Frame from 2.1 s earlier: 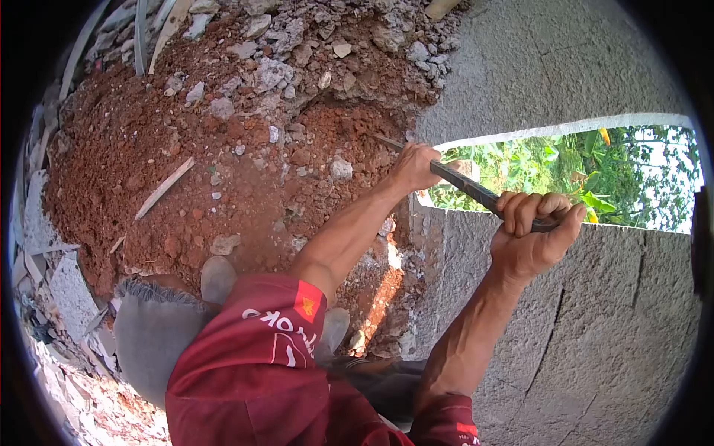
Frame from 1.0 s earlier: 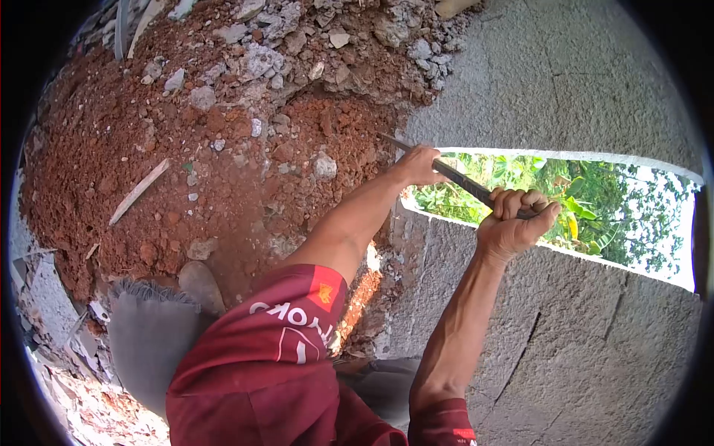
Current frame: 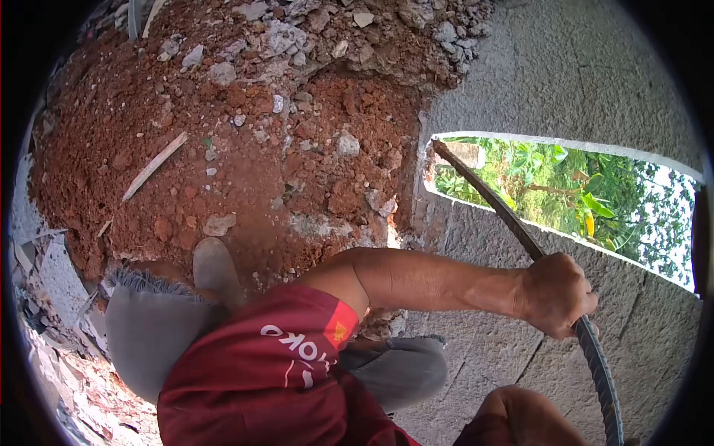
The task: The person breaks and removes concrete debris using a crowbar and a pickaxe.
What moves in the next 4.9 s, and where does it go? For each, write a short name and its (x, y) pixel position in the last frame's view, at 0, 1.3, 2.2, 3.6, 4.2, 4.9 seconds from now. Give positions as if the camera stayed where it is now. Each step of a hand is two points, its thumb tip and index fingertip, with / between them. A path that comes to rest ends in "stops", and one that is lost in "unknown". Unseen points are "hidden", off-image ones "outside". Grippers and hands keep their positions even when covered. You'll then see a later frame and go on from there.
ribbed steel crowbar: (531, 248) (547, 333) (439, 356) (533, 349) (391, 337) (533, 332)
left hand: (584, 323)/(563, 298) (597, 408)/(585, 400) (444, 332)/(427, 327) (558, 372)/(541, 369) (398, 305)/(383, 301) (569, 392)/(562, 385)

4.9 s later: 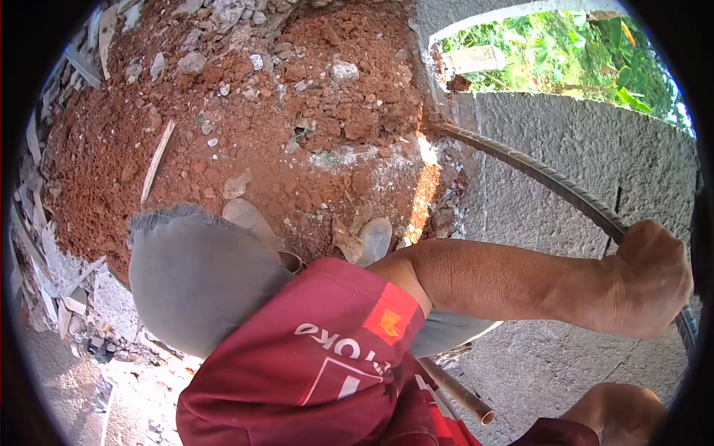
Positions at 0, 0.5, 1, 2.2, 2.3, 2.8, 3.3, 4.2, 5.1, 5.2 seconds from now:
ribbed steel crowbar: (597, 212) (432, 262) (570, 242) (536, 248) (581, 202) (433, 239) (490, 259) (564, 103) outside outside
left hand: (653, 299)/(644, 287) (440, 244)/(424, 240) (605, 295)/(580, 278) (557, 257)/(532, 247) (626, 281)/(612, 267) (424, 208)/(405, 210) (495, 246)/(470, 242) (523, 126)/(494, 67) (345, 64)/(335, 71) (362, 78)/(355, 85)

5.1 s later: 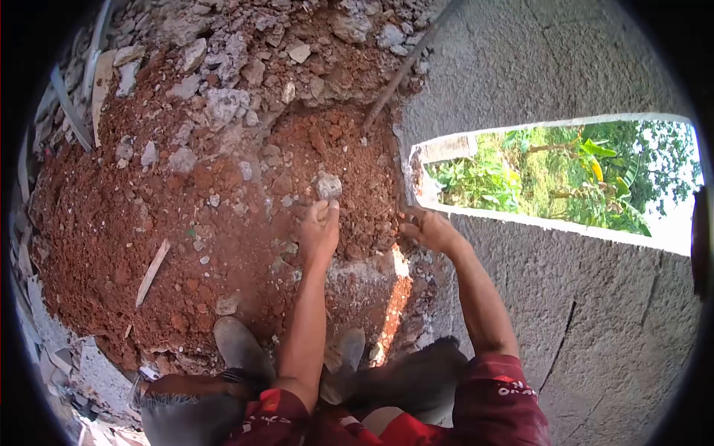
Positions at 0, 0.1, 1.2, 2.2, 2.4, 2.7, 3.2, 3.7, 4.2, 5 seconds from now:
wooden-handled pickaxe (hoe): hidden hidden (395, 390) (395, 351) (367, 269) (341, 224) (328, 247) (335, 304) (402, 297) (320, 284)
left hand: (335, 204)/(324, 203) (350, 220)/(341, 219) (204, 332)/(184, 325) outside/(337, 439) (315, 373)/(299, 354) (320, 297)/(305, 284) (312, 340)/(294, 332) (330, 433)/(305, 423) (325, 445)/(304, 432) (335, 401)/(317, 401)
right hand: (406, 227)/(409, 212) (424, 285)/(429, 277) (394, 400)/(392, 399) (398, 357)/(403, 343) (360, 250)/(365, 251) (335, 178)/(338, 186) (315, 209)/(323, 217) (320, 282)/(321, 290) (383, 298)/(384, 296) (300, 262)/(304, 269)

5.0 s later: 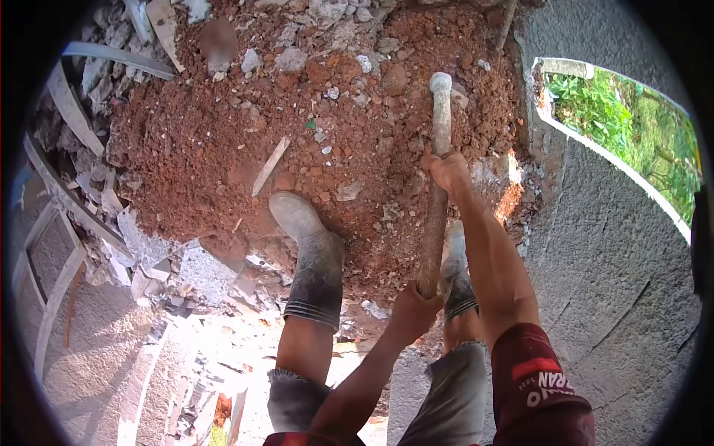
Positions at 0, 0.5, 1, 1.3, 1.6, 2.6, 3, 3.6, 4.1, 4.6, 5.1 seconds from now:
wooden-handled pickaxe (hoe): (441, 178) (364, 316) (236, 334) (470, 145) (491, 103) (485, 161) (440, 191) (287, 212) (451, 103) (466, 153) (490, 198)
left hand: (441, 295)/(423, 292) (312, 422)/(291, 391) (197, 410)/(186, 402) (425, 278)/(403, 258) (489, 196)/(477, 183) (498, 276)/(474, 269) (367, 333)/(348, 285) (237, 366)/(224, 349) (464, 187)/(456, 182) (507, 261)/(497, 260) (505, 314)/(466, 261)
right hand: (425, 156)/(427, 162) (390, 238)/(387, 238) (206, 331)/(213, 328) (448, 117)/(451, 124) (476, 82)/(482, 82) (474, 134)/(472, 140) (453, 123)/(446, 126) (243, 185)/(276, 146) (434, 62)/(448, 59) (447, 134)/(459, 121) (472, 135)/(472, 143)

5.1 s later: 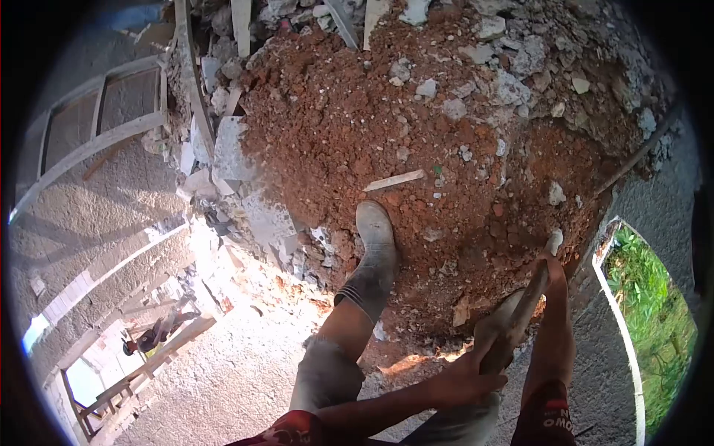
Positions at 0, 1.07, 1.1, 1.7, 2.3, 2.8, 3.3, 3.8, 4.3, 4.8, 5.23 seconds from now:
wooden-handled pickaxe (hoe): (527, 303) (548, 248) (551, 250) (539, 209) (517, 269) (490, 318) (398, 203) (556, 242) (529, 273) (490, 291) (397, 287)
left hand: (504, 374)/(495, 334) (470, 320)/(465, 301) (477, 316)/(472, 298) (512, 269)/(505, 262) (503, 353)/(493, 352) (438, 398)/(439, 353) (286, 334)/(287, 318) (533, 302)/(528, 293) (508, 349)/(495, 341) (425, 384)/(411, 364) (287, 397)/(278, 382)
right hand: (539, 251)/(536, 256) (554, 222)/(559, 220) (556, 222)/(562, 221) (541, 181)/(552, 184) (508, 251)/(520, 246) (514, 268)/(511, 271) (370, 202)/(400, 189) (559, 198)/(567, 203) (527, 244)/(527, 236) (499, 253)/(496, 258) (395, 295)/(412, 286)

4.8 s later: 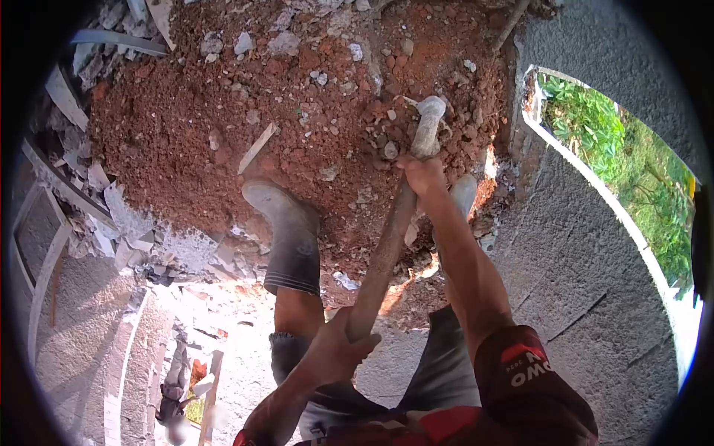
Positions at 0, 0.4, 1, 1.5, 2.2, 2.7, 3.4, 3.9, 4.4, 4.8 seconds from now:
wooden-handled pickaxe (hoe): (402, 206) (296, 256) (440, 235) (365, 319) (437, 140) (450, 182) (292, 197) (477, 118) (461, 179) (436, 202)
left hand: (376, 341)/(356, 323) (277, 404)/(261, 395) (390, 327)/(373, 312) (311, 431)/(292, 422) (446, 221)/(436, 215) (464, 295)/(446, 284) (268, 361)/(256, 351) (479, 194)/(468, 190) (470, 271)/(455, 270) (396, 311)/(373, 273)
right hand: (398, 159)/(398, 165) (278, 276)/(297, 253) (448, 199)/(448, 201) (365, 295)/(368, 297) (419, 106)/(436, 101) (427, 144)/(430, 147) (247, 220)/(266, 189) (466, 81)/(480, 79) (446, 143)/(453, 143) (444, 145)/(440, 149)

